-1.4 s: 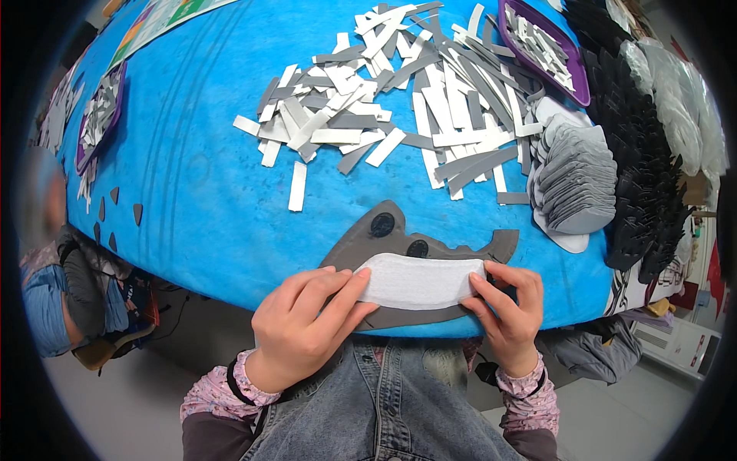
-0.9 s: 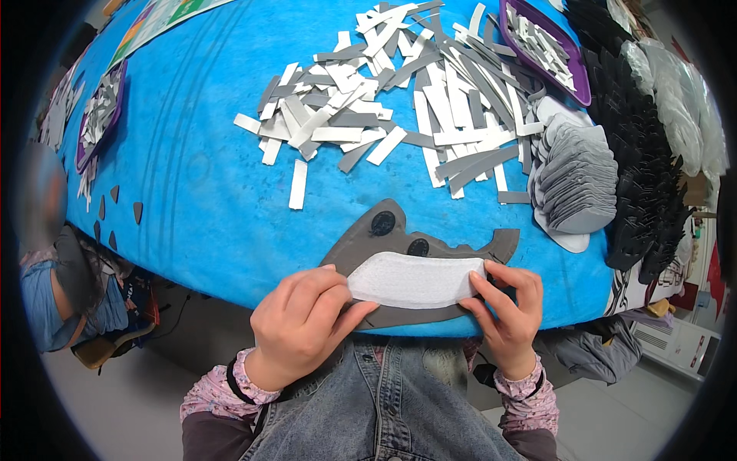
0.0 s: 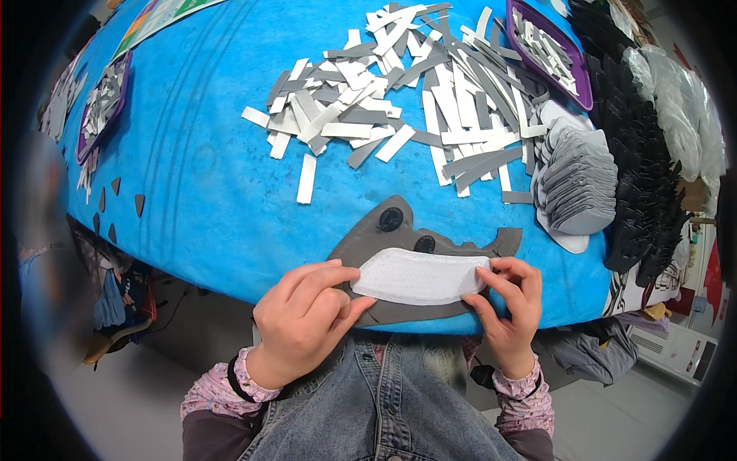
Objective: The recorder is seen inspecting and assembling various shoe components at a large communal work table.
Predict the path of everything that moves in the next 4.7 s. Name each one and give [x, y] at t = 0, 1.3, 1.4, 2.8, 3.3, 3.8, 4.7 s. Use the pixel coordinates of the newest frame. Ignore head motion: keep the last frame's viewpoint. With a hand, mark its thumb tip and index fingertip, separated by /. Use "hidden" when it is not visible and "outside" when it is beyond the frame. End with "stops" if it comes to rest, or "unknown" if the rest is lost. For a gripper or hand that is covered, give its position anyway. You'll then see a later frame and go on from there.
left hand: [361, 300]/[335, 309] [369, 300]/[369, 272] [368, 300]/[367, 271] [363, 302]/[369, 260] [358, 303]/[368, 268] [352, 299]/[359, 270] [356, 300]/[366, 270]
right hand: [468, 297]/[483, 269] [464, 301]/[481, 268] [465, 302]/[482, 266] [485, 284]/[485, 259] [490, 278]/[493, 263] stops

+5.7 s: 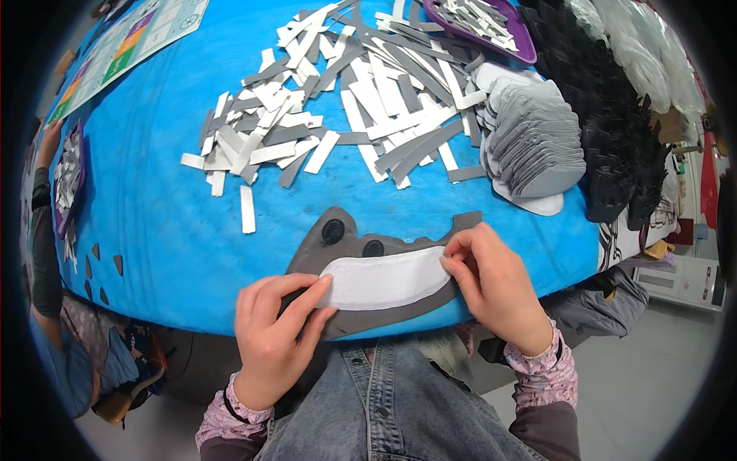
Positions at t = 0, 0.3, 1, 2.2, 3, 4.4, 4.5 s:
black and grey shoe upper panel: [355, 248] [355, 248] [355, 248] [481, 206] [600, 206] hidden hidden
black strap-on camera: hidden [336, 363] hidden hidden hidden [326, 396] [324, 397]
left hand: [321, 311]/[322, 281] [324, 308]/[324, 279] [362, 336]/[359, 284] [406, 286]/[403, 242] [346, 275]/[354, 244] [443, 339]/[454, 273] [443, 346]/[458, 284]
right hand: [450, 263]/[456, 252] [445, 283]/[441, 262] [382, 320]/[389, 268] [526, 230]/[489, 187] [626, 226]/[625, 217] [342, 418]/[311, 371] [338, 418]/[305, 373]

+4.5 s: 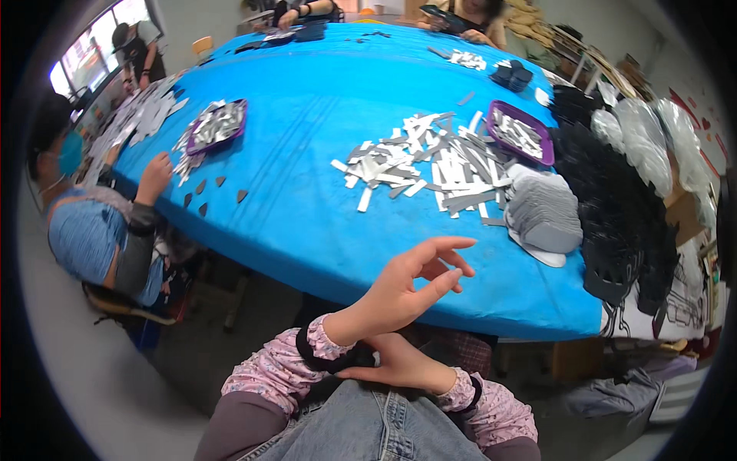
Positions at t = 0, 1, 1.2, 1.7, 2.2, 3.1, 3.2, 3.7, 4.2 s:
black strap-on camera: [343, 355] [338, 347] [327, 340] [348, 327] [361, 302] [295, 285] [298, 288] [318, 294] [312, 279]
black strap-on camera: hidden hidden hidden [403, 341] [404, 343] [352, 322] [356, 325] [371, 333] [375, 317]
left hand: [456, 276]/[468, 242] [335, 383]/[324, 349] [356, 368]/[359, 352] [402, 360]/[402, 333] [398, 348]/[386, 308] [344, 315]/[317, 255] [349, 322]/[325, 260] [363, 327]/[342, 267] [357, 317]/[340, 252]
right hand: [346, 377]/[338, 332] [349, 356]/[341, 332] [324, 356]/[309, 301] [400, 172]/[365, 157] [417, 196]/[434, 157] [384, 298]/[386, 258] [387, 310]/[386, 277] [406, 312]/[419, 285] [397, 287]/[403, 256]

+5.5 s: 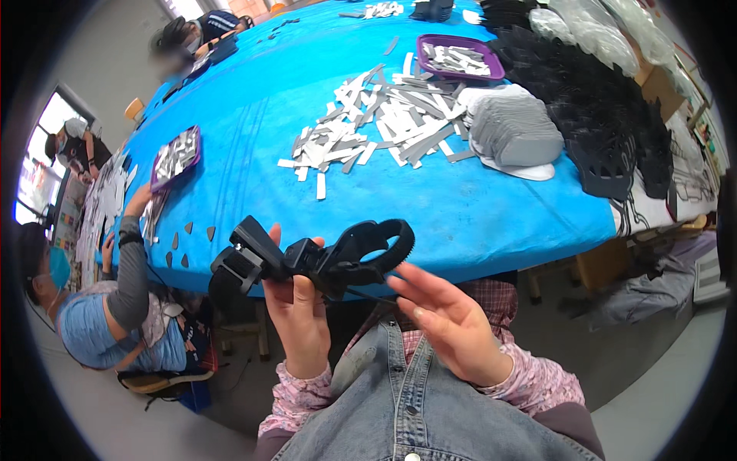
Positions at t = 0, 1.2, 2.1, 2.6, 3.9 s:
black strap-on camera: [245, 263] hidden hidden [174, 283] [241, 155]
black strap-on camera: [340, 258] hidden hidden [232, 311] [265, 162]
left hand: [306, 276]/[283, 231] [348, 430]/[340, 423] [322, 415]/[321, 417] [190, 288]/[209, 272] [229, 182]/[209, 178]
right hand: [414, 314]/[396, 271] [513, 336]/[515, 339] [507, 364]/[507, 359] [510, 370]/[510, 364] unknown

